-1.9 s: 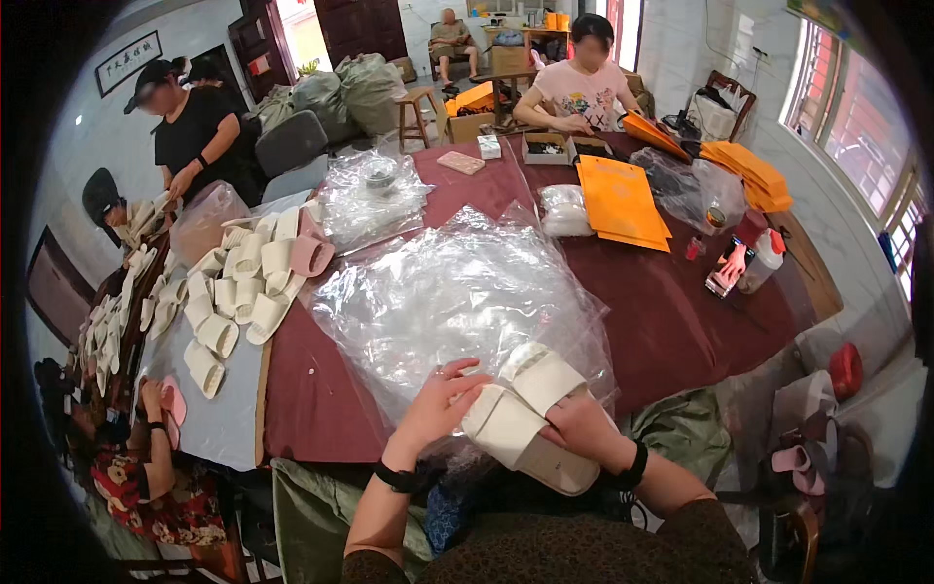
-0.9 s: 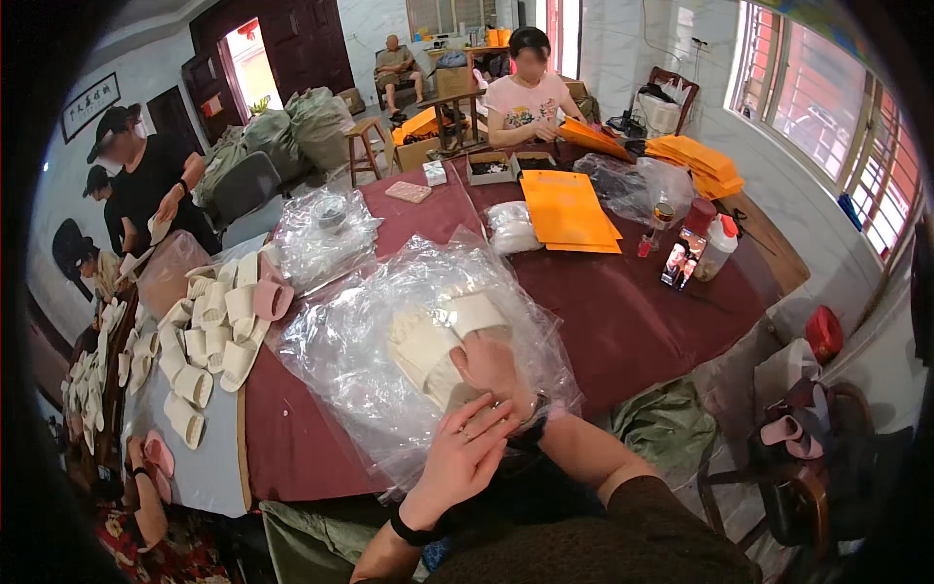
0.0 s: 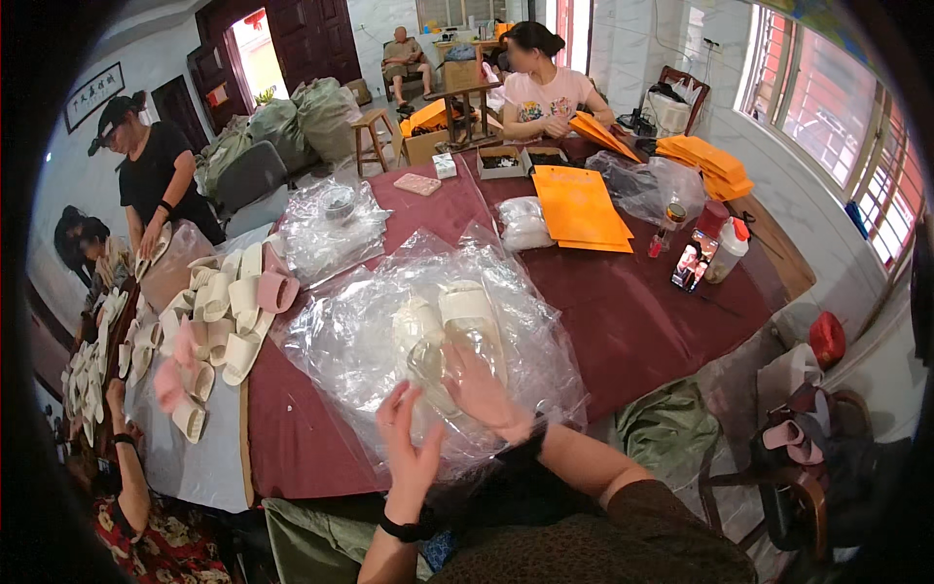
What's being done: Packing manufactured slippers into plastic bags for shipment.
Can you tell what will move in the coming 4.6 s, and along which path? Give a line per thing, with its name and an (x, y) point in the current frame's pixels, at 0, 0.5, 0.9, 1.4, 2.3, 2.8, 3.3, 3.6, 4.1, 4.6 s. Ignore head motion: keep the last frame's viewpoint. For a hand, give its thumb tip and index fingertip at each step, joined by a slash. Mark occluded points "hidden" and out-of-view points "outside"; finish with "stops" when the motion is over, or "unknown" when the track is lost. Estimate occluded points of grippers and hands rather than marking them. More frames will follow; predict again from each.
pair of cream slippers: (450, 339) (444, 353) (444, 353) (433, 367) (338, 454) (327, 577) (366, 582) (375, 576) (370, 562) hidden
clear plastic bag: (445, 358) (446, 366) (443, 373) (435, 374) (344, 466) outside outside (376, 582) (373, 567) hidden
pair of pink slippers: (175, 368) (175, 368) (175, 368) (175, 368) (175, 368) (175, 368) (175, 368) (175, 368) (175, 368) (207, 371)
left hand: (452, 428)/(424, 391) (435, 421)/(387, 388) (421, 421)/(418, 403) (409, 410)/(428, 401) (341, 528)/(332, 504) outside/(297, 578) (353, 519)/(358, 512) (408, 525)/(413, 524) (338, 524)/(337, 535) (246, 371)/(222, 379)
right hand: (446, 380)/(448, 351) (513, 385)/(515, 361) (490, 390)/(499, 362) (483, 401)/(466, 373) (496, 374)/(497, 345) (499, 372)/(499, 344) (488, 377)/(487, 347) (503, 372)/(502, 343) (502, 374)/(504, 344) (501, 379)/(504, 348)

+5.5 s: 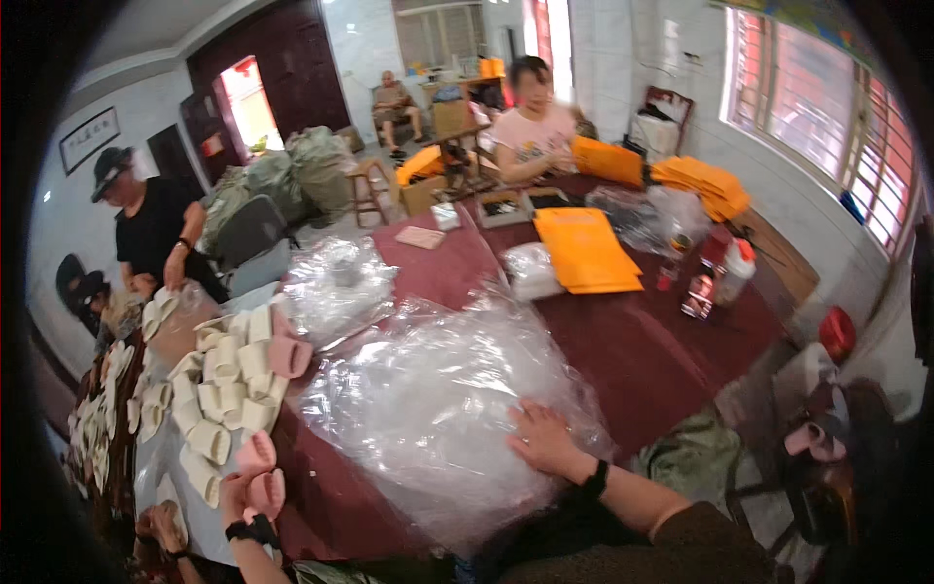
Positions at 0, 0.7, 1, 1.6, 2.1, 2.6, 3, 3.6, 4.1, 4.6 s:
pair of pink slippers: (261, 474) (499, 444) (523, 406) (487, 414) (479, 403) (565, 369) (585, 402) (510, 464) (510, 462) (539, 457)
clear plastic bag: hidden hidden hidden hidden hidden (416, 430) (416, 430) (414, 417) (284, 405) (303, 342)
left hand: (239, 489)/(240, 488) (387, 427)/(399, 417) (456, 415)/(456, 400) (483, 482)/(449, 450) (484, 477)/(449, 446) (467, 489)/(443, 457) (510, 492)/(492, 456) (328, 418)/(313, 425) (211, 424)/(208, 411) (216, 390)/(224, 347)
right hand: (501, 446)/(503, 414) (497, 449)/(500, 418) (499, 449)/(500, 426) (550, 429)/(552, 419) (469, 400)/(490, 386) (568, 353)/(561, 358) (589, 387)/(580, 377) (510, 444)/(523, 441) (514, 442)/(520, 435) (540, 428)/(541, 417)

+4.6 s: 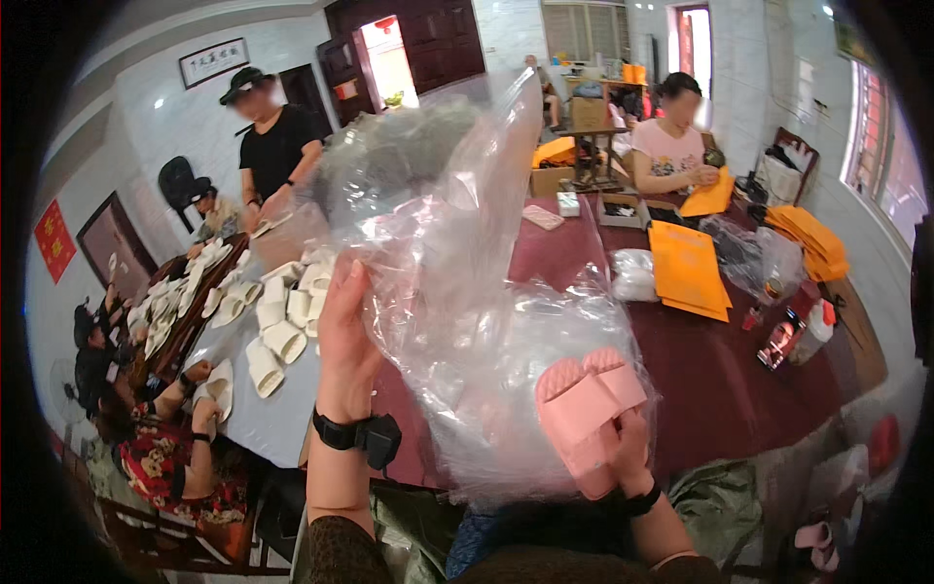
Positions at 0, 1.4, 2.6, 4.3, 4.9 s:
pair of pink slippers: (591, 415) (594, 436) (603, 404) (600, 458) (567, 466)
clear plastic bag: (438, 255) (572, 342) (513, 383) (516, 383) (523, 380)
left hand: (354, 265)/(372, 239) (520, 337)/(532, 324) (538, 464)/(540, 425) (529, 426)/(537, 413) (559, 433)/(575, 411)
right hand: (602, 408)/(607, 400) (574, 423)/(575, 415) (614, 392)/(622, 401) (598, 467)/(613, 462) (587, 462)/(579, 443)

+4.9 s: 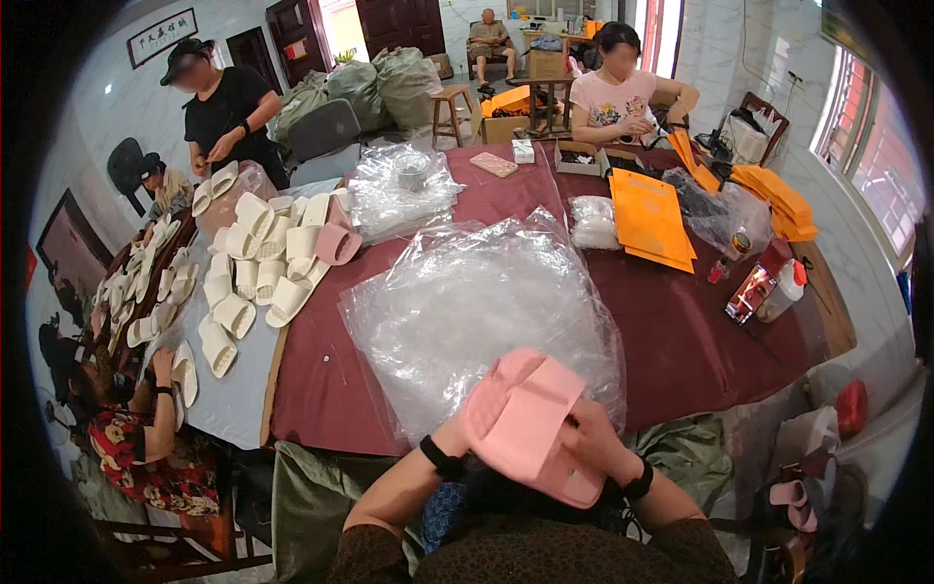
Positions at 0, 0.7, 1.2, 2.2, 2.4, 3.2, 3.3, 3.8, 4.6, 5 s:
pair of pink slippers: (534, 425) (565, 421) (565, 415) (551, 378) (542, 370) (506, 329) (510, 334) stops
clear plastic bag: (482, 333) (485, 338) (490, 342) (530, 356) (521, 348) (502, 345) stops
left hand: (523, 389)/(538, 365) (483, 366)/(497, 367) (489, 382)/(503, 373) (554, 471)/(579, 433) (572, 457)/(591, 419) (487, 424)/(482, 390) (464, 411)/(446, 379) (474, 434)/(446, 395) (471, 430)/(464, 428) (429, 403)/(437, 406)
right hand: (555, 420)/(545, 400) (583, 419)/(579, 403) (565, 416)/(570, 407) (545, 392)/(550, 383) (532, 390)/(537, 378) (508, 390)/(508, 366) (527, 431)/(518, 401) (627, 362)/(629, 357) (613, 376)/(615, 374) (621, 348)/(617, 347)

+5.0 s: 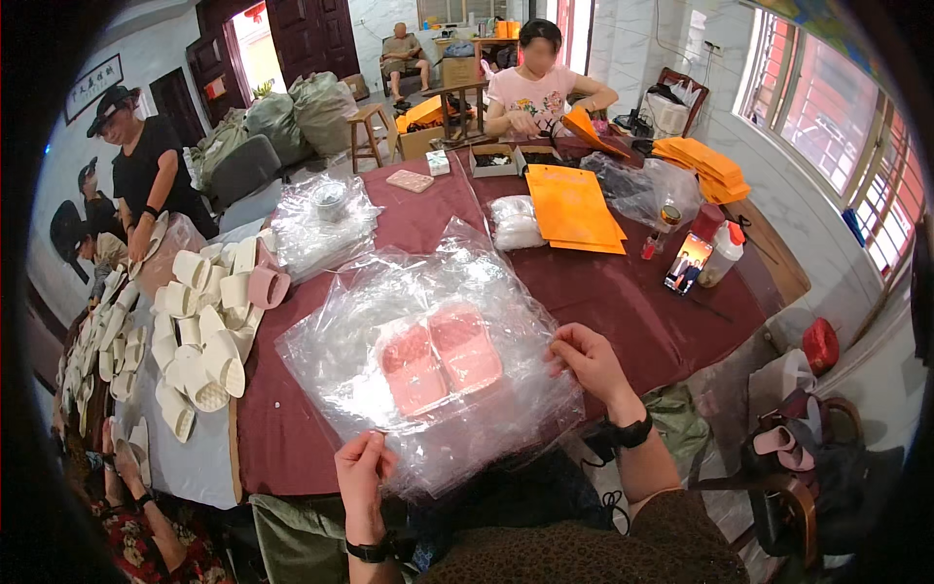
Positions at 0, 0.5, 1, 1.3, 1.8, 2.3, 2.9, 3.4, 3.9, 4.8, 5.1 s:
pair of pink slippers: (439, 358) (441, 364) (451, 386) (409, 389) (363, 471) (273, 581) (360, 564) (378, 555) (331, 548) hidden hidden
clear plastic bag: (435, 368) (444, 376) (446, 394) (410, 403) (367, 480) outside (361, 575) (379, 560) (332, 557) hidden hidden
pair of cream slippers: (212, 371) (212, 371) (212, 371) (212, 371) (212, 371) (212, 371) (212, 371) (212, 371) (212, 371) (231, 401) (222, 397)
left hand: (378, 436)/(386, 437) (395, 441)/(381, 419) (416, 424)/(391, 404) (392, 433)/(401, 407) (314, 504)/(299, 471) outside/(241, 561) (378, 560)/(374, 542) (381, 555)/(364, 537) (255, 416)/(228, 402) (235, 398)/(223, 407) (211, 379)/(206, 390)
right hand: (555, 344)/(551, 345) (519, 369)/(522, 366) (464, 459)/(462, 455) (472, 404)/(462, 389) (454, 411)/(463, 385) (465, 404)/(472, 380) (463, 402)/(470, 380) (462, 407)/(469, 384) (463, 407)/(470, 383) (457, 411)/(466, 390) (453, 410)/(458, 377)

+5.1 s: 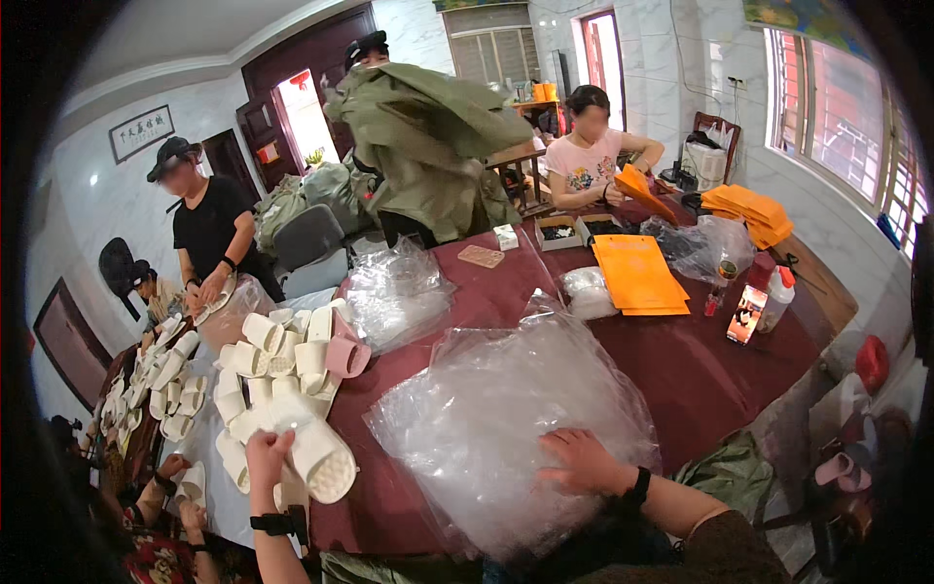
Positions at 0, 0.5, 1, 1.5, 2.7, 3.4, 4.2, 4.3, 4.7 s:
pair of cream slippers: (304, 453) (506, 462) (512, 462) (498, 480) (506, 463) (509, 461) (525, 445) (539, 436) (573, 439)
green woven sack: (426, 134) (426, 134) (530, 317) (672, 416) (732, 468) (754, 473) stops
left hand: (294, 436)/(287, 445) (524, 464)/(503, 457) (515, 461)/(501, 459) (492, 464)/(485, 458) (501, 471)/(489, 469) (523, 466)/(505, 463) (542, 499)/(550, 477) (541, 492)/(552, 471) (505, 469)/(491, 437)
right hand: (544, 472)/(548, 442) (571, 349)/(624, 285) (498, 360)/(501, 357) (741, 486)/(742, 466) (757, 439)/(750, 447) (630, 422)/(628, 416) (544, 469)/(538, 446) (545, 461)/(547, 439) (561, 435)/(575, 427)

